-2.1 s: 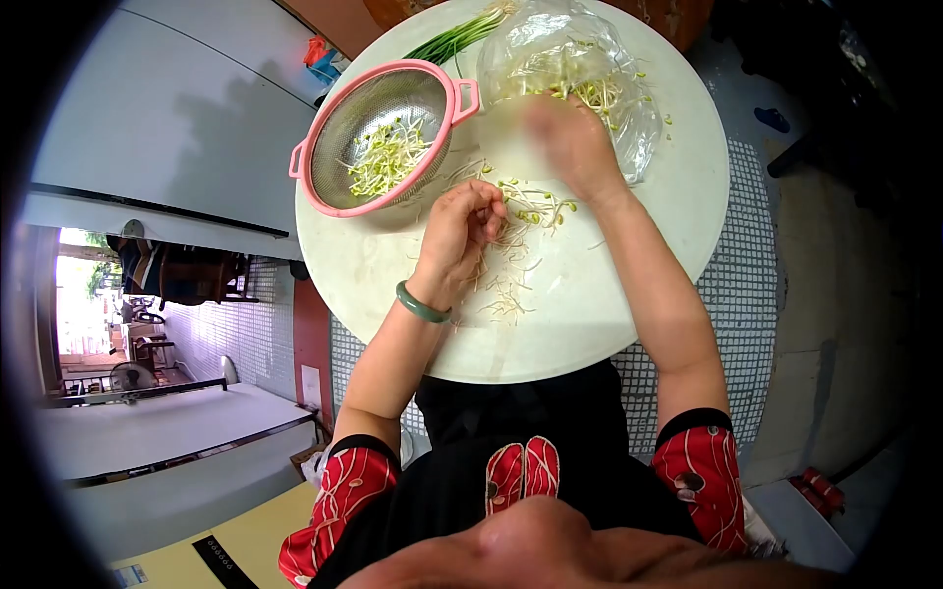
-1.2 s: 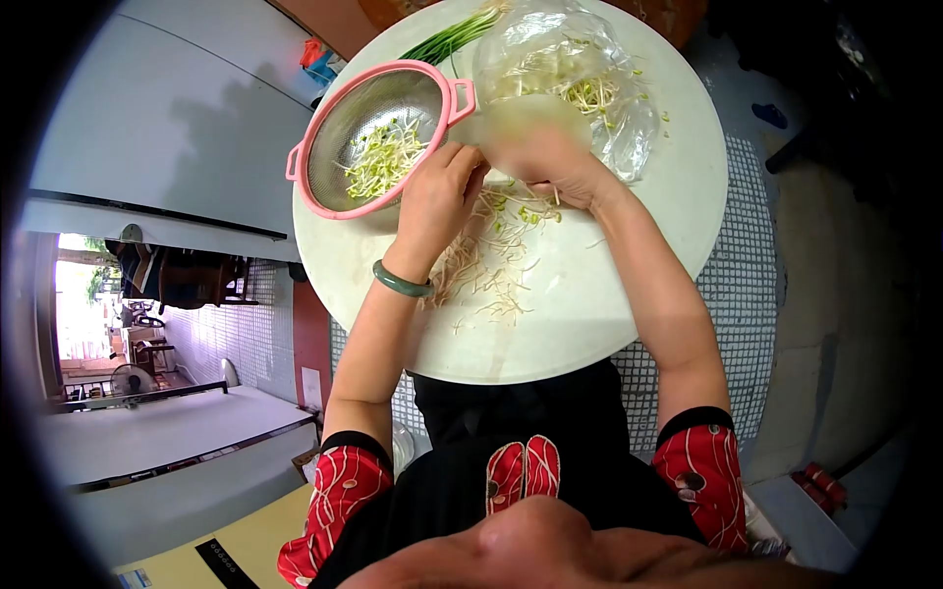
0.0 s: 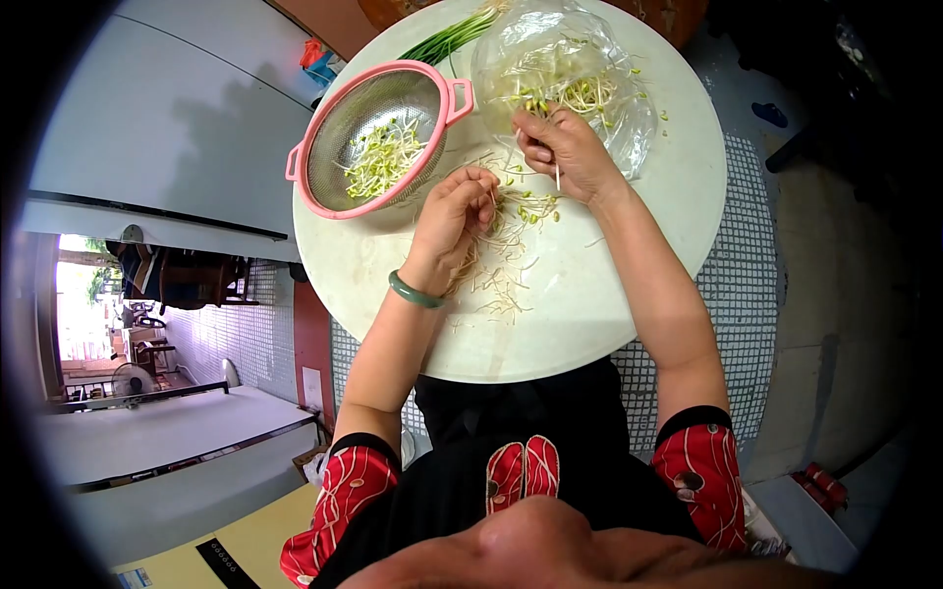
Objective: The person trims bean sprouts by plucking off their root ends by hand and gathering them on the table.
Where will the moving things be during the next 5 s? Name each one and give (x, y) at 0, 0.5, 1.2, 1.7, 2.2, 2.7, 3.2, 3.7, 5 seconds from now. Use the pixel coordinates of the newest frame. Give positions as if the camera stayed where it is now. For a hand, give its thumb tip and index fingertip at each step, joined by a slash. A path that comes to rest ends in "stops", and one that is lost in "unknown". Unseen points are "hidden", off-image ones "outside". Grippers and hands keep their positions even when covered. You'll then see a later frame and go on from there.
bunch of bean sprouts: (545, 124) (548, 131) (546, 129) (522, 133) (522, 126) (520, 123) (520, 125) (352, 47) hidden
bean sprout: hidden hidden (497, 188) (464, 156) (496, 152) (500, 155) (499, 160) hidden hidden
left hand: (484, 178)/(495, 181) (491, 202)/(483, 191) (495, 194)/(486, 190) (458, 156)/(464, 157) (490, 176)/(496, 177) (491, 187)/(499, 180) (504, 195)/(507, 196) (504, 245)/(516, 235) (452, 204)/(449, 192)
right hand: (522, 113)/(525, 127) (527, 112)/(532, 134) (523, 112)/(538, 134) (501, 136)/(509, 157) (504, 126)/(495, 139) (498, 127)/(496, 134) (495, 132)/(496, 136) (330, 72)/(346, 81) (482, 170)/(484, 161)

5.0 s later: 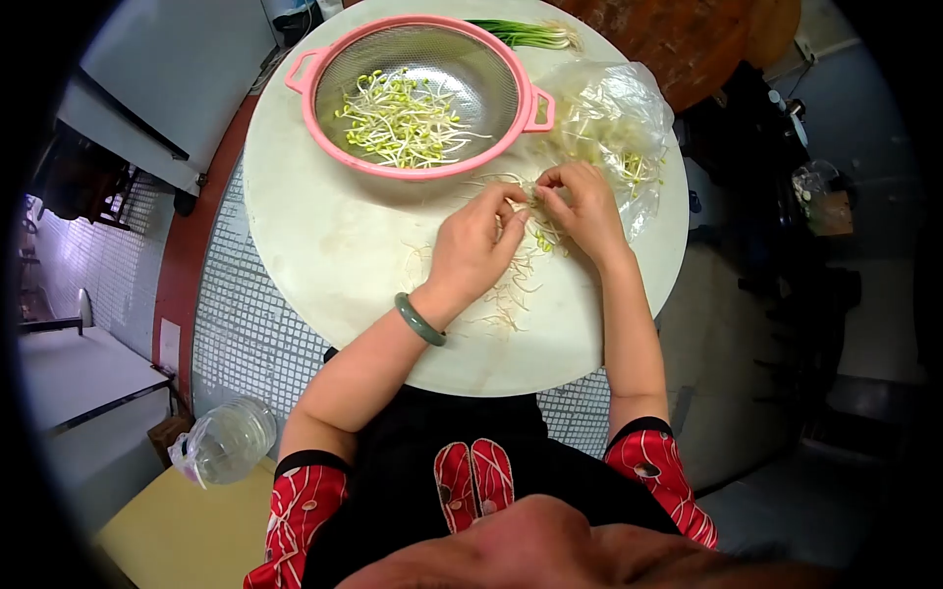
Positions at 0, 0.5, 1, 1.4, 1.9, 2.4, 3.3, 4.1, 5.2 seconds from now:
bean sprout: (528, 203) (536, 224) (508, 169) (514, 167) hidden hidden hidden hidden hidden
bean sprout: hidden hidden hidden (498, 180) (540, 221) (612, 194) (645, 181) hidden hidden
bean sprout: hidden hidden hidden hidden hidden hidden (601, 242) (576, 204) (564, 210)
left hand: (521, 217)/(520, 204) (524, 233)/(519, 230) (537, 259)/(545, 249) (506, 213)/(523, 192) (526, 229)/(525, 222) (516, 232)/(516, 230) (589, 248)/(592, 237) (572, 205)/(571, 200) (553, 210)/(551, 190)
right hand: (543, 192)/(549, 185) (550, 227)/(559, 221) (506, 184)/(514, 169) (512, 180)/(516, 172) (547, 223)/(550, 228) (620, 180)/(607, 182) (633, 178)/(621, 181) (583, 200)/(583, 209) (574, 217)/(569, 216)

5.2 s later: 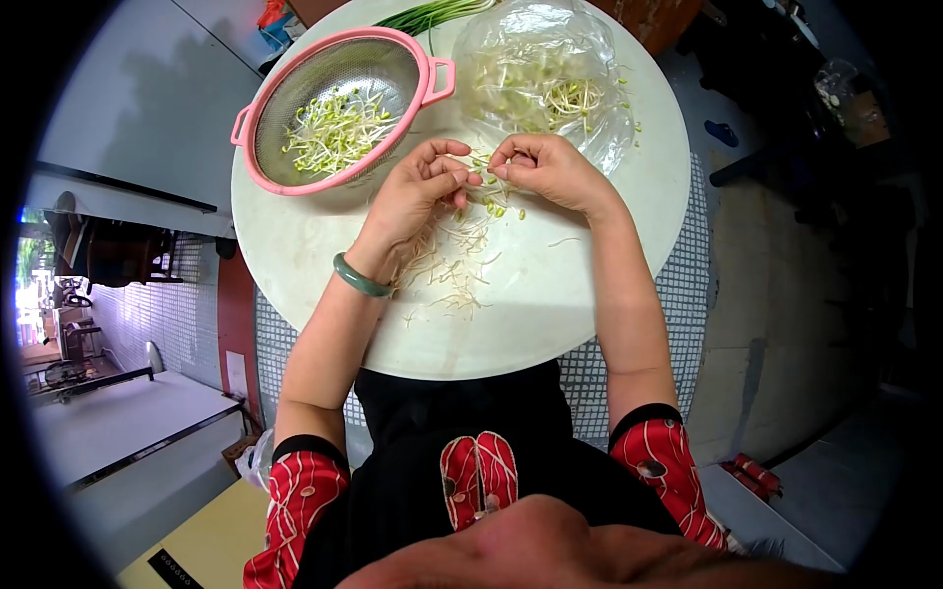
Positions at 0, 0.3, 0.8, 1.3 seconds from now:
bean sprout: (485, 168) (538, 150) hidden hidden
bean sprout: hidden hidden (492, 187) (485, 157)
left hand: (465, 172)/(466, 153) (470, 226)/(462, 233) (484, 197)/(480, 187) (478, 162)/(484, 164)
right hand: (498, 172)/(496, 173) (544, 125)/(531, 128) (542, 117)/(536, 122) (492, 146)/(488, 147)

